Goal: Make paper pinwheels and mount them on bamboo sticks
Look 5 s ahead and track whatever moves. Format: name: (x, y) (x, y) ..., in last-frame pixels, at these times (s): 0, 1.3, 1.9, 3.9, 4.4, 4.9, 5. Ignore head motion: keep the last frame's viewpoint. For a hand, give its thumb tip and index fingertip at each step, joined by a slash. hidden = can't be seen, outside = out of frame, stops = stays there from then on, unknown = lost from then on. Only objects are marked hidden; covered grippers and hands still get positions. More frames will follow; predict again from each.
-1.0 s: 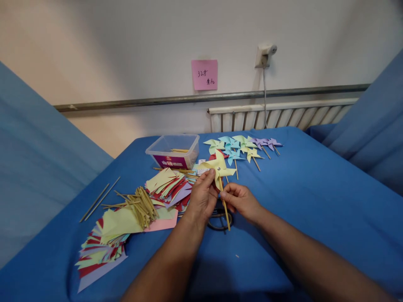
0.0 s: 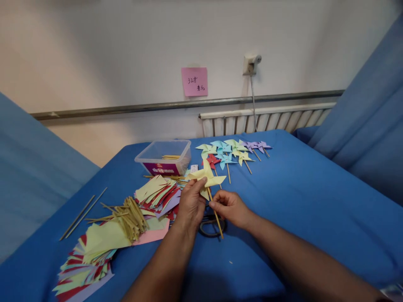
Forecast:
yellow paper pinwheel on bamboo stick: (207, 179) (259, 152) (255, 154) (257, 157) stops
yellow paper square with diagonal slits: (150, 188) (150, 188) (150, 188) (158, 186) (155, 184) (170, 166) (193, 168)
left hand: (210, 177)/(205, 177) (215, 181)/(217, 179) (221, 185)/(221, 183) (162, 194)/(158, 194) (154, 190)/(153, 198) (165, 166)/(162, 167) (185, 168)/(181, 167)
right hand: (207, 204)/(215, 207) (264, 166)/(262, 169) (260, 165)/(260, 169) (213, 192)/(216, 196) unknown

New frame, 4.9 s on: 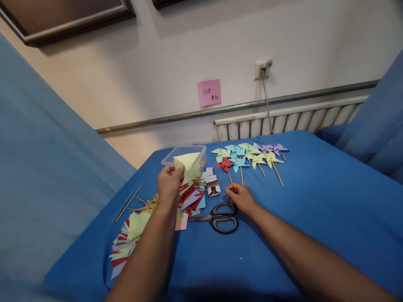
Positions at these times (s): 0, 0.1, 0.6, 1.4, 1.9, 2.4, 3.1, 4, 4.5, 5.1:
yellow paper square with diagonal slits: (188, 166) (206, 168) (227, 180) (226, 179) (223, 183) (232, 178) (220, 179) (218, 183) (226, 176) (220, 180)
left hand: (184, 167)/(182, 167) (200, 168)/(197, 168) (224, 179)/(220, 182) (229, 183)/(228, 180) (222, 182)/(222, 181) (222, 177)/(224, 179) (222, 179)/(221, 175) (223, 182)/(222, 179) (219, 178)/(221, 175) (225, 181)/(224, 175)
right hand: (225, 189)/(227, 194) (228, 184)/(226, 190) (233, 179)/(233, 182) (232, 181)/(234, 182) (241, 174)/(231, 180) (235, 179)/(235, 176) (236, 178)/(237, 177) (232, 190)/(229, 178) (233, 185)/(232, 178) (233, 186)/(232, 186)

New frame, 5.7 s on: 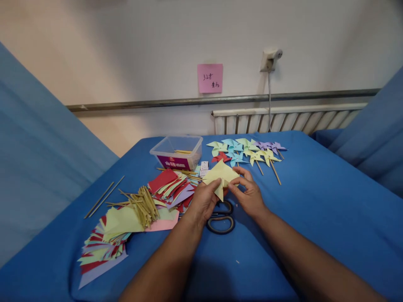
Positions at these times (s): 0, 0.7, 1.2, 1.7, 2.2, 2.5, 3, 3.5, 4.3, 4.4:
yellow paper square with diagonal slits: (221, 178) (223, 180) (224, 180) (224, 180) (224, 181) (224, 181) (227, 185) (229, 193) (229, 184) (229, 184)
left hand: (225, 179)/(224, 172) (230, 187)/(229, 176) (232, 186)/(229, 176) (233, 185)/(229, 175) (234, 185)/(229, 174) (233, 185)/(229, 175) (229, 189)/(230, 181) (230, 198)/(231, 197) (232, 186)/(226, 187) (230, 185)/(225, 187)
right hand: (229, 186)/(229, 187) (231, 185)/(232, 189) (230, 185)/(232, 189) (230, 184)/(232, 189) (231, 184)/(232, 189) (231, 184)/(232, 189) (237, 178)/(241, 165) (228, 192)/(227, 183) (232, 181)/(235, 177) (232, 182)/(235, 175)

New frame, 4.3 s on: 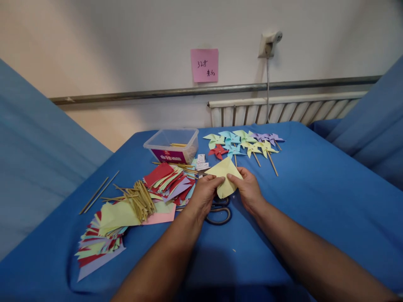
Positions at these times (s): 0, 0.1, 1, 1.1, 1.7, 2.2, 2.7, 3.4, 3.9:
left hand: (227, 179)/(222, 180) (226, 178)/(221, 180) (223, 176)/(219, 180) (223, 176)/(219, 180) (226, 178)/(221, 182) (225, 179)/(220, 181) (227, 186)/(224, 188) (228, 179)/(227, 174) (228, 180)/(228, 174)
right hand: (227, 174)/(230, 170) (228, 175)/(231, 167) (226, 177)/(227, 182) (226, 177)/(228, 182) (226, 178)/(229, 183) (229, 173)/(233, 167) (224, 181)/(228, 173) (228, 173)/(234, 169) (227, 174)/(232, 171)

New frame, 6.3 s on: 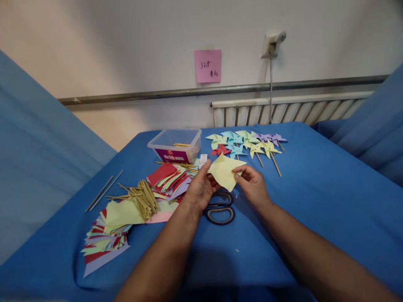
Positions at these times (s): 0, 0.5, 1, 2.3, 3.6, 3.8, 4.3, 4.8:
left hand: (213, 163)/(220, 165) (224, 171)/(222, 166) (220, 170)/(217, 164) (230, 176)/(227, 171) (231, 178)/(228, 173) stops
right hand: (233, 175)/(234, 172) (234, 174)/(235, 170) (231, 185)/(222, 176) (229, 176)/(232, 181) (233, 174)/(233, 173) (231, 175)/(233, 176) (232, 174)/(233, 176) (235, 172)/(233, 175)

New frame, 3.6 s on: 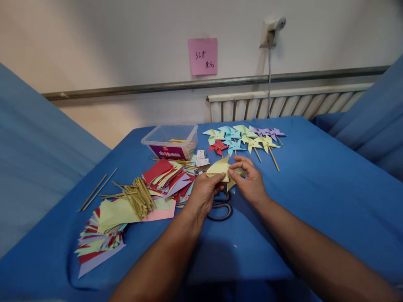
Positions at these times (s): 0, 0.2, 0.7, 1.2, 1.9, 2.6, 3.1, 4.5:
yellow paper square with diagonal slits: (222, 171) (223, 171) (223, 172) (224, 172) (224, 171) (226, 173) (227, 174) (215, 169)
left hand: (228, 174)/(225, 169) (229, 175)/(225, 171) (229, 175)/(226, 170) (229, 175)/(226, 172) (229, 175)/(226, 170) (227, 177)/(225, 170) (228, 178)/(227, 173) (217, 169)/(216, 163)
right hand: (230, 170)/(230, 169) (228, 171)/(230, 172) (229, 170)/(230, 172) (232, 168)/(230, 171) (228, 171)/(230, 173) (229, 169)/(232, 163) (228, 170)/(232, 165) (227, 176)/(228, 158)

